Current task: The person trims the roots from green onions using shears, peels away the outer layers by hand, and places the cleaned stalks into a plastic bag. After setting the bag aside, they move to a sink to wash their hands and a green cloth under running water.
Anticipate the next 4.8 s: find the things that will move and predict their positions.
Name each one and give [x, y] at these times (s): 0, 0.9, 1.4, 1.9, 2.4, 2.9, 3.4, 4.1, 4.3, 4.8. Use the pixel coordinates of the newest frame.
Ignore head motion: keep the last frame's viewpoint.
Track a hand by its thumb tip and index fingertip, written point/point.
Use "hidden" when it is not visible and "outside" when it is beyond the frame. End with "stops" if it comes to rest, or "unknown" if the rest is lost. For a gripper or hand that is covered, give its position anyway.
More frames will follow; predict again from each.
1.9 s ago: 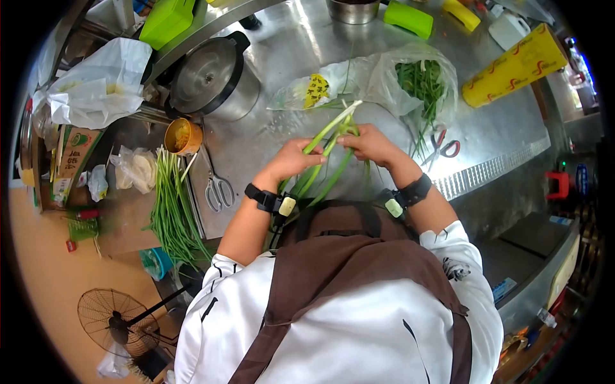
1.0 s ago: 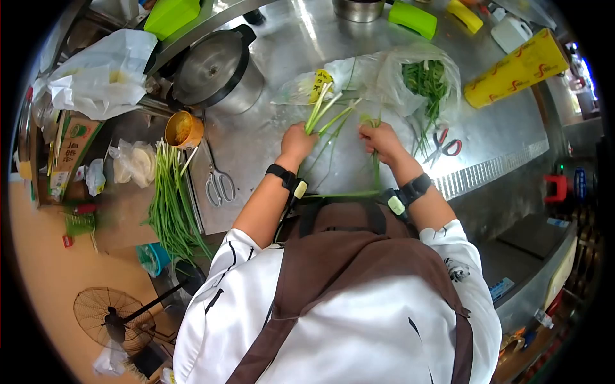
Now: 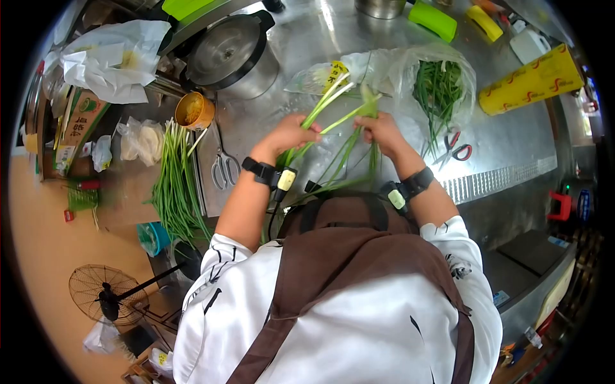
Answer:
small bunch of green onions: [304, 130] [284, 143] [233, 155] [262, 150] [274, 137] [323, 116] [397, 104] [362, 125] [304, 121] [198, 196]
peeled green onion leaves: [372, 125] [324, 141] [361, 113] [354, 113] [343, 117] [438, 68] [445, 86] hidden hidden hidden
clear plastic bag of green scraps: [435, 86] [435, 86] [435, 86] [435, 86] [435, 86] [435, 86] [435, 86] [412, 70] [404, 78] [404, 91]
left hand: [321, 137]/[319, 130] [296, 139]/[295, 136] [249, 147]/[246, 144] [271, 134]/[272, 134] [289, 123]/[290, 118] [344, 110]/[347, 100] [419, 105]/[398, 89] [384, 123]/[374, 120] [311, 97]/[311, 99] [138, 196]/[146, 191]
right hand: [357, 114]/[358, 119] [317, 139]/[327, 135] [341, 103]/[339, 97] [347, 104]/[344, 95] [323, 101]/[325, 108] [470, 30]/[452, 24] [438, 87]/[436, 85] [409, 53]/[412, 43] [411, 67]/[408, 53] [428, 103]/[428, 106]

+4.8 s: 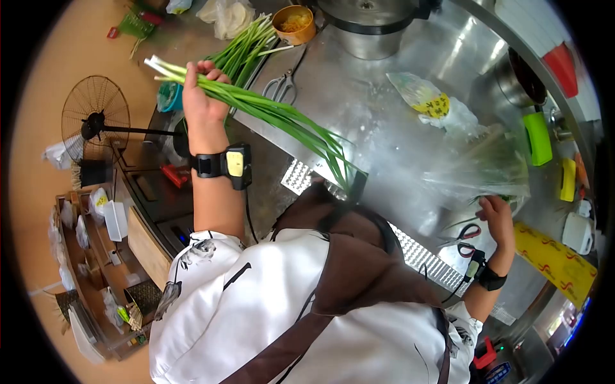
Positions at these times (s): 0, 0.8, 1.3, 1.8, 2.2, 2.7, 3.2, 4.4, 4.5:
large pile of green onions: [240, 53] [205, 61] [224, 59] [214, 43] [208, 58] [211, 61] [220, 49] [207, 51] [207, 52]
bag of round dough wrappers: [234, 16] [234, 16] [234, 16] [234, 16] [230, 9] [244, 10] outside stops
left hand: [189, 61]/[200, 62] [227, 52]/[216, 35] [241, 62]/[229, 36] [217, 45]/[224, 23] [209, 59]/[217, 39] [211, 57]/[217, 43] [218, 50]/[223, 28] [195, 43]/[198, 36] [194, 43]/[199, 36]
right hand: [483, 197]/[481, 198] [344, 132]/[361, 132] [332, 104]/[345, 98] [271, 82]/[284, 78] [220, 20]/outside [232, 5]/[248, 8] [228, 35]/[239, 24] [212, 40]/[211, 37] [211, 41]/[210, 38]

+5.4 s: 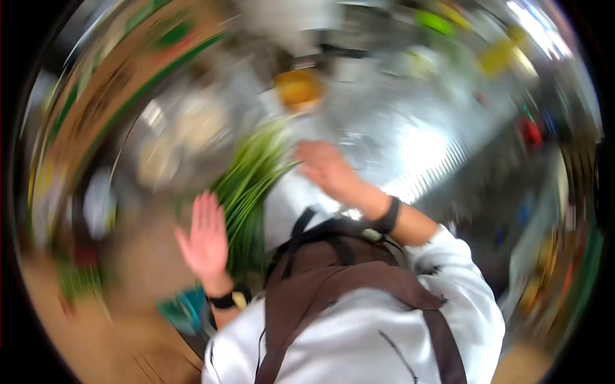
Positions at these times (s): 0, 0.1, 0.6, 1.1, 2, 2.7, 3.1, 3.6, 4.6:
green cloth: hidden hidden hidden outside outside outside outside [475, 350] [465, 357]
left hand: [175, 222]/[198, 195] [195, 195]/[226, 177] [414, 190]/[427, 198] [497, 286]/[492, 294] [533, 272]/[529, 276] [521, 328]/[518, 330] [506, 349]/[500, 350] [486, 356]/[482, 358] [471, 367]/[469, 367]
right hand: [302, 169]/[300, 155] [333, 176]/[335, 160] [451, 286]/[462, 278] outside outside outside outside [480, 367]/[476, 374] [467, 369]/[465, 365]

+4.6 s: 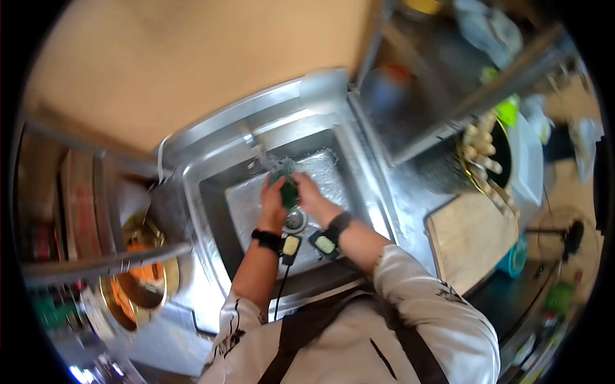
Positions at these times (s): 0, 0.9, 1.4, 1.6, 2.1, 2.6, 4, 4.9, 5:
green cloth: [286, 189] [284, 200] [283, 213] [272, 234] [260, 244] [261, 238] [293, 235] [301, 240] [299, 237]
left hand: [281, 175]/[282, 168] [273, 182]/[285, 179] [272, 199]/[279, 197] [260, 227]/[268, 225] [238, 255]/[245, 248] [244, 267]/[249, 253] [299, 252]/[293, 242] [308, 267]/[308, 266] [307, 262]/[305, 262]
right hand: [292, 169]/[289, 171] [281, 181]/[280, 179] [252, 187]/[250, 182] [244, 167]/[242, 167] [242, 208]/[240, 203] [240, 239]/[239, 244] [269, 232]/[271, 221] [268, 245]/[272, 248] [267, 240]/[272, 243]

